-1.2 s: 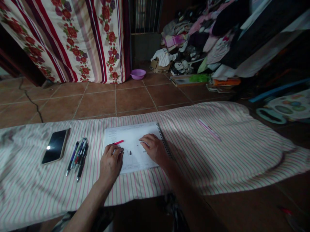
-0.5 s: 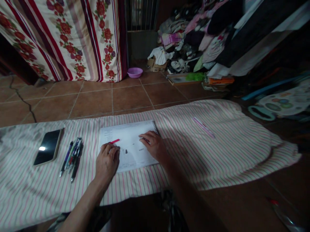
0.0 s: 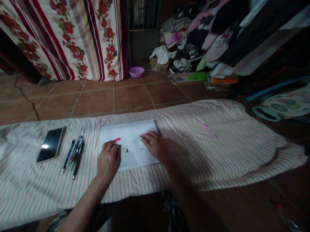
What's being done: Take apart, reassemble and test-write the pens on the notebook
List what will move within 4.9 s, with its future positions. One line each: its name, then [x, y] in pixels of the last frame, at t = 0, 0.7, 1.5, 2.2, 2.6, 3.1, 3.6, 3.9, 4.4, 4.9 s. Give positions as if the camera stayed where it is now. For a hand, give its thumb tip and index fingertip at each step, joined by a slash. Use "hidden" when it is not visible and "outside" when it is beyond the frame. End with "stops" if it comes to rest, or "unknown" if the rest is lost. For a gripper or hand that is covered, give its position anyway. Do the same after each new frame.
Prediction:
thin pen ink refill: [138, 139] [138, 140] [132, 139] [135, 140] [141, 135] [145, 133] [148, 132] [145, 134] [145, 133] [143, 133]
left hand: [120, 149]/[121, 148] [121, 148]/[122, 148] [124, 144]/[125, 144] [126, 145]/[128, 145] [117, 143]/[119, 140] [116, 144]/[116, 140] [116, 144]/[116, 140] [115, 143]/[116, 140] [115, 142]/[116, 141] [116, 144]/[118, 141]
right hand: [142, 140]/[139, 138] [144, 141]/[142, 140] [137, 137]/[136, 137] [138, 136]/[137, 138] [145, 130]/[146, 132] [153, 128]/[152, 129] [155, 126]/[154, 129] [151, 127]/[151, 130] [151, 126]/[151, 128] [149, 126]/[148, 128]

